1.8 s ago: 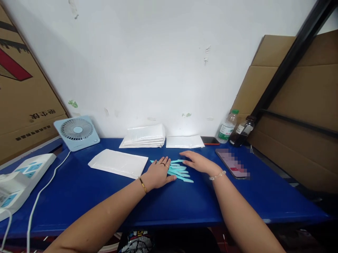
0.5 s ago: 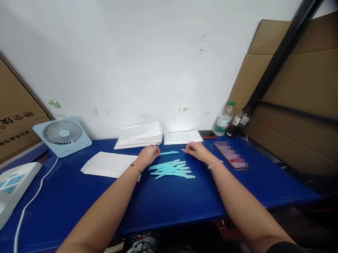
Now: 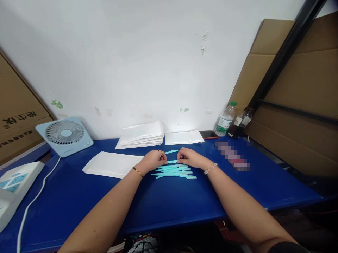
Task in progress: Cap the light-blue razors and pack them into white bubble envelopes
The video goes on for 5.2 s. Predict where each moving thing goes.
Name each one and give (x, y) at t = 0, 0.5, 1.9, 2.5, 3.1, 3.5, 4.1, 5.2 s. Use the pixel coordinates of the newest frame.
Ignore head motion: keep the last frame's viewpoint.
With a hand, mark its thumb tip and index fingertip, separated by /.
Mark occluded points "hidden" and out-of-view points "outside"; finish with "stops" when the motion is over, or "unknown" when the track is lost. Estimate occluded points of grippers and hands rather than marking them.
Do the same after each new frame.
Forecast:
left hand: (168, 163)/(165, 163) (168, 162)/(165, 160) (166, 157)/(163, 155) (170, 166)/(167, 167) (170, 170)/(168, 166) (169, 164)/(167, 166) (168, 166)/(165, 163) (169, 177)/(167, 175)
right hand: (179, 161)/(179, 161) (183, 157)/(184, 156) (186, 157)/(187, 155) (184, 165)/(184, 165) (187, 171)/(186, 168) (188, 164)/(186, 165) (187, 171)/(187, 168) (181, 180)/(184, 176)

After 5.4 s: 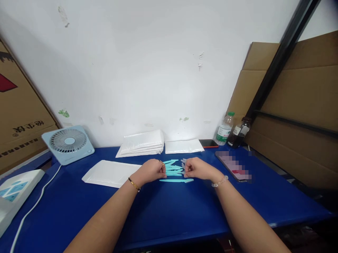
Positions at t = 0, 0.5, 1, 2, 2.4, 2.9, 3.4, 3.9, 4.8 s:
clear razor cap: hidden hidden hidden hidden hidden hidden (188, 169) (189, 173) (183, 176)
left hand: (166, 177)/(163, 176) (173, 185)/(172, 178) (166, 170)/(164, 173) (168, 189)/(167, 188) (167, 190)/(166, 188) (167, 189)/(166, 189) (170, 184)/(168, 182) (167, 178)/(166, 179) (168, 179)/(167, 180)
right hand: (185, 176)/(188, 175) (190, 183)/(189, 182) (195, 168)/(194, 169) (191, 184)/(190, 184) (190, 184)/(190, 181) (189, 186)/(189, 185) (191, 174)/(190, 175) (195, 175)/(193, 176) (185, 178)/(187, 178)

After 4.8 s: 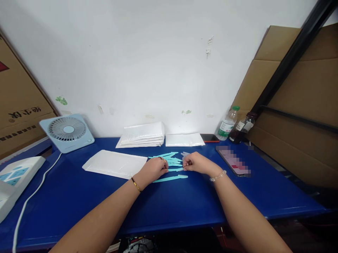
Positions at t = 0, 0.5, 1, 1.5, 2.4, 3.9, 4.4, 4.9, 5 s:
light-blue razor: hidden (168, 165) (169, 167) (170, 170) stops
clear razor cap: hidden (184, 159) (186, 166) (180, 169) (182, 170) hidden hidden hidden hidden
clear razor cap: hidden hidden hidden hidden hidden (184, 161) (183, 153) (182, 155) (181, 155)
left hand: (168, 171)/(166, 172) (164, 167)/(163, 165) (164, 169)/(162, 170) (168, 171)/(166, 173) (164, 165)/(162, 167) (163, 165)/(161, 167) (165, 162)/(162, 163) stops
right hand: (185, 170)/(186, 170) (184, 158)/(187, 160) (189, 166)/(189, 167) (183, 170)/(183, 171) (192, 159)/(194, 161) (192, 164)/(188, 162) (185, 152)/(187, 152) (184, 154)/(185, 154) (183, 155)/(185, 155)

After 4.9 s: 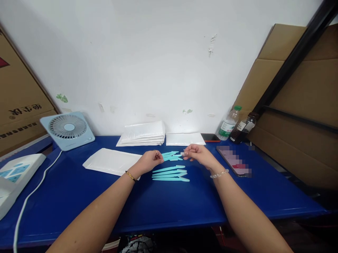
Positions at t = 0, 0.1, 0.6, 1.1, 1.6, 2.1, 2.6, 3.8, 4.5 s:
clear razor cap: (183, 154) (182, 155) (187, 151) (187, 150) (186, 151) (182, 150) (179, 157) (182, 164) hidden
right hand: (184, 153)/(185, 153) (184, 154)/(185, 154) (187, 149)/(185, 146) (189, 148)/(186, 146) (187, 148)/(188, 149) (185, 151)/(185, 150) (181, 157)/(180, 156) (185, 153)/(188, 152) (183, 156)/(184, 155)

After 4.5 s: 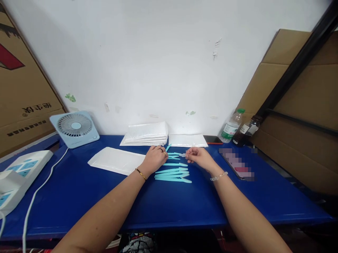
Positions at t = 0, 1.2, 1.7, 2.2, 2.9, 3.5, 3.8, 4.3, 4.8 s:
light-blue razor: hidden hidden hidden (163, 154) (165, 154) (167, 154) (170, 158) (170, 160) hidden
clear razor cap: hidden hidden hidden (190, 157) (184, 154) (184, 151) (181, 156) hidden hidden
left hand: (167, 156)/(165, 159) (168, 155)/(168, 157) (162, 153)/(160, 150) (157, 153)/(156, 153) (162, 153)/(160, 153) (164, 155)/(162, 155) (167, 160)/(164, 160) (161, 155)/(161, 156) (161, 156)/(161, 157)
right hand: (185, 157)/(187, 156) (185, 156)/(186, 156) (195, 154)/(194, 153) (193, 159)/(193, 160) (186, 154)/(188, 154) (184, 154)/(187, 154) (182, 160)/(184, 158) (188, 156)/(187, 156) (185, 157)/(184, 156)

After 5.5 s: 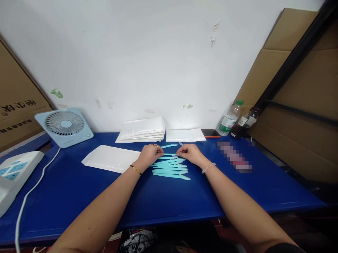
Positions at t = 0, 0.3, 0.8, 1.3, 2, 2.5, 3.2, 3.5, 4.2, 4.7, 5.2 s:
white bubble envelope: (112, 159) (112, 159) (112, 159) (112, 159) (112, 159) (112, 159) (115, 160) (113, 170) (113, 170) (136, 150) hidden
bunch of light-blue razors: hidden hidden hidden hidden (172, 168) (172, 165) (179, 140) (181, 140) (179, 141) (184, 138) (189, 135)
left hand: (163, 153)/(163, 154) (161, 150)/(163, 147) (163, 152)/(165, 147) (165, 153)/(165, 148) (170, 162)/(166, 149) (168, 170)/(167, 165) (129, 175)/(141, 150) (171, 152)/(165, 129) (154, 172)/(159, 139) (145, 154)/(147, 137) unknown
right hand: (179, 153)/(178, 153) (183, 146)/(182, 146) (183, 147)/(181, 147) (184, 148)/(183, 148) (178, 151)/(177, 148) (178, 169)/(173, 163) (181, 152)/(180, 151) (175, 149)/(176, 150) (175, 149)/(176, 149) (179, 145)/(180, 146) (187, 141)/(187, 141)

